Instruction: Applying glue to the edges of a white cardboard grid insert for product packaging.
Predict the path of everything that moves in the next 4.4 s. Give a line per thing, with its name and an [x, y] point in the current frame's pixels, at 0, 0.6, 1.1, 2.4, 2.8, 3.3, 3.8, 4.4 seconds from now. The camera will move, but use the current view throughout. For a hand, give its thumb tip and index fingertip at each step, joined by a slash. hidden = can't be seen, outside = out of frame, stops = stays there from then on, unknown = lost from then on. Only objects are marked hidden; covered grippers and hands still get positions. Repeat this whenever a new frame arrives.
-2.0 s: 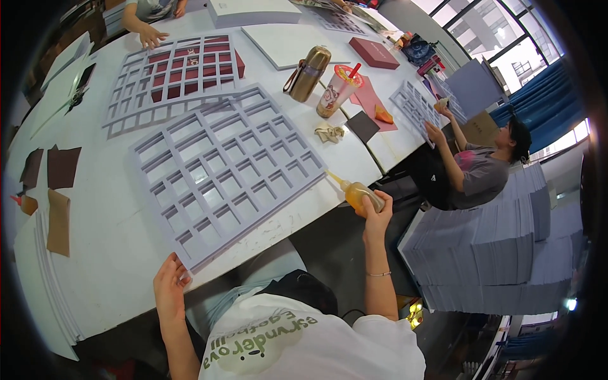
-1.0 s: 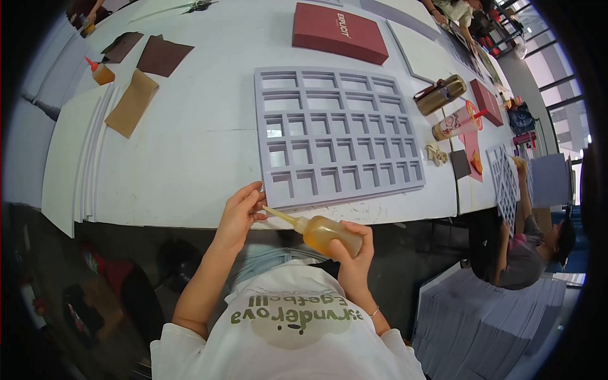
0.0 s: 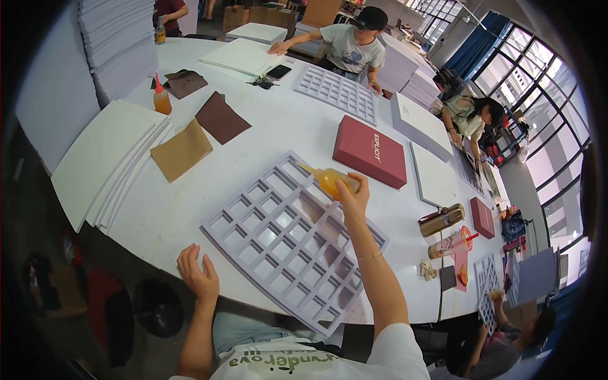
amber glue squeeze bottle with yellow nozzle: [334, 182] [314, 172] [261, 229] [360, 228] [364, 230] [369, 254] [387, 254] [408, 268]
right hand: [339, 182]/[348, 176] [318, 170]/[327, 165] [273, 224]/[280, 211] [365, 227]/[373, 220] [370, 231]/[378, 223] [375, 257]/[382, 249] [393, 256]/[399, 249] [412, 271]/[418, 265]

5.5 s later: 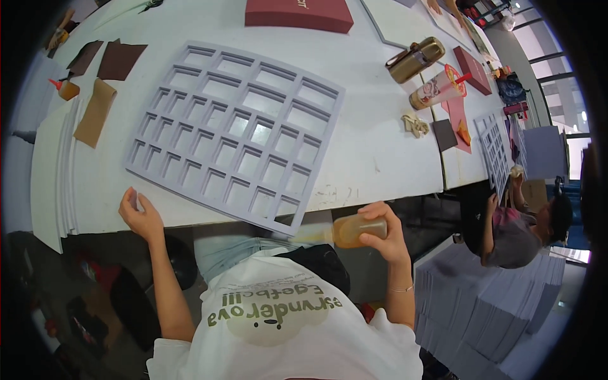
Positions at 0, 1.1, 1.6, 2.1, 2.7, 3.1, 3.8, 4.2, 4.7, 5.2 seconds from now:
amber glue squeeze bottle with yellow nozzle: [355, 231] [382, 181] [382, 165] [383, 167] [402, 174] [369, 164] [360, 156] stops
white cardboard grid insert: [233, 133] [282, 69] [287, 6] stops
white cardboard grid insert: hidden [193, 193] [193, 193] [211, 157] [238, 131] [255, 135] [280, 142] stops
left hand: [139, 196]/[130, 190] [218, 147]/[219, 103] [269, 53]/[266, 16] [195, 160]/[177, 141] [244, 189]/[223, 161] [228, 172]/[207, 146] [312, 252]/[301, 243] [315, 251]/[306, 245] [296, 235]/[283, 241] [276, 248]/[275, 229]
right hand: [365, 235]/[372, 215] [398, 186]/[387, 169] [393, 184]/[380, 170] [392, 188]/[381, 172] [415, 184]/[406, 161] [387, 169]/[375, 152] [375, 163]/[364, 151] [373, 162]/[363, 151] [371, 162]/[360, 152] [376, 163]/[362, 150]

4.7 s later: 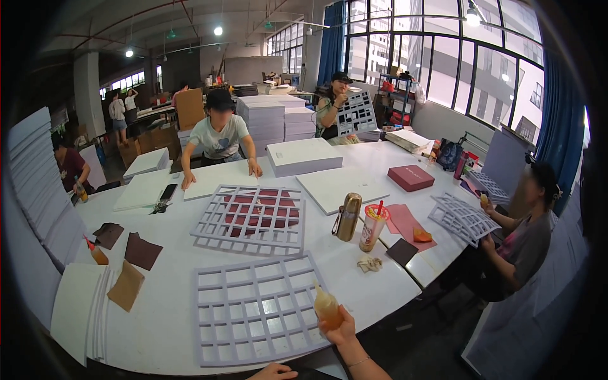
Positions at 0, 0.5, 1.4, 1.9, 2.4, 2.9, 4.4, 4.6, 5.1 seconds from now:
amber glue squeeze bottle with yellow nozzle: [327, 308] [330, 308] [356, 301] [342, 268] [338, 263] [318, 274] [356, 285] [362, 282] [344, 291]
white cardboard grid insert: [258, 311] [258, 311] [258, 311] [268, 317] [265, 315] [271, 317] [277, 304] [281, 305] [275, 305]
left hand: [300, 373]/outside outside/[281, 372] [220, 365]/[210, 356] outside/[226, 371] [237, 379]/[223, 367] [239, 377]/[224, 365] [237, 356]/[232, 350] stops
right hand: [340, 306]/[329, 303] [345, 305]/[331, 301] [371, 298]/[366, 291] [343, 266]/[353, 262] [339, 262]/[349, 256] [322, 272]/[331, 265] [361, 282]/[371, 278] [365, 280]/[375, 276] [349, 288]/[358, 283]

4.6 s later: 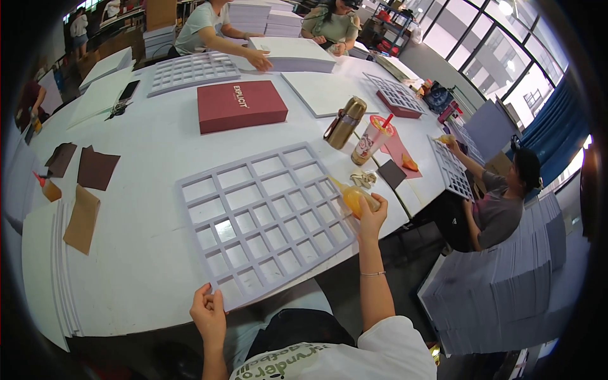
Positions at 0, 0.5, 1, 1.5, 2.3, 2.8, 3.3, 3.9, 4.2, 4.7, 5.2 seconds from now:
amber glue squeeze bottle with yellow nozzle: [357, 199] [338, 207] [274, 229] [266, 232] [382, 222] [349, 240] [278, 274] [395, 240] [395, 239] [348, 275] [294, 298]
left hand: [217, 293]/[211, 286] [216, 293]/[211, 287] [220, 293]/[213, 285] [222, 293]/[214, 284] [213, 281]/[214, 275] [212, 282]/[214, 274] [217, 281]/[221, 272] [214, 281]/[215, 273] [214, 281]/[214, 273] [216, 280]/[216, 273] [217, 280]/[218, 270]
right hand: [362, 198]/[371, 195] [344, 205]/[353, 201] [280, 228]/[291, 218] [277, 227]/[283, 216] [387, 220]/[395, 218] [355, 240]/[364, 233] [288, 273]/[296, 258] [401, 240]/[408, 235] [400, 238]/[407, 234] [353, 277]/[362, 267] [302, 297]/[308, 281]

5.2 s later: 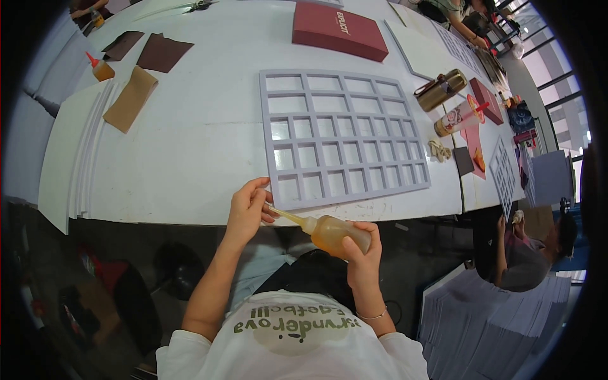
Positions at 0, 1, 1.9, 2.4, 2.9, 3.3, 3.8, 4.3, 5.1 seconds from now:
amber glue squeeze bottle with yellow nozzle: [336, 237] [310, 69] [251, 157] [352, 84] [313, 159] [385, 114] [368, 150] [412, 134] [412, 193]
left hand: [263, 189]/[267, 180] [194, 194]/[191, 192] [198, 193]/[195, 191] [195, 197]/[193, 195] [194, 194]/[193, 192] [191, 197]/[192, 194] [191, 195]/[192, 193] [189, 194]/[190, 193] [187, 191]/[186, 190]
right hand: [346, 239]/[358, 225] [314, 66]/[325, 59] [262, 150]/[268, 132] [356, 80]/[365, 76] [322, 156]/[329, 140] [392, 110]/[396, 104] [376, 149]/[382, 138] [418, 134]/[422, 128] [420, 192]/[423, 180]

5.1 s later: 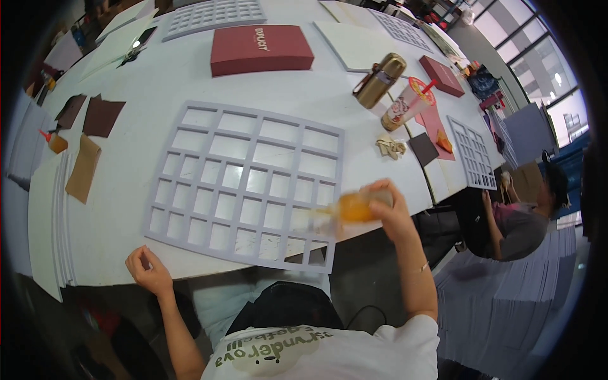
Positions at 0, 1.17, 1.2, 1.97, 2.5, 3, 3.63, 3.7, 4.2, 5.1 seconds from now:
amber glue squeeze bottle with yellow nozzle: [360, 206] [389, 238] [388, 243] [376, 194] [380, 196] [379, 192] [388, 192] [389, 183] hidden hidden
white cardboard grid insert: [245, 182] [245, 182] [245, 182] [240, 181] [239, 156] [233, 54] [235, 64] stops
left hand: [143, 250]/[143, 250] [139, 246]/[136, 246] [139, 245]/[137, 244] [208, 259]/[199, 205] [214, 252]/[204, 215] [265, 112]/[249, 64] [268, 272]/[265, 268] [245, 278]/[241, 275] [89, 291]/[89, 293] [63, 271]/[67, 275]
right hand: [368, 204]/[371, 188] [395, 238]/[400, 222] [394, 245]/[400, 228] [390, 199]/[377, 185] [396, 201]/[385, 186] [396, 196]/[385, 183] [407, 199]/[398, 181] [408, 198]/[399, 180] [404, 193]/[397, 178] [401, 210]/[393, 202]

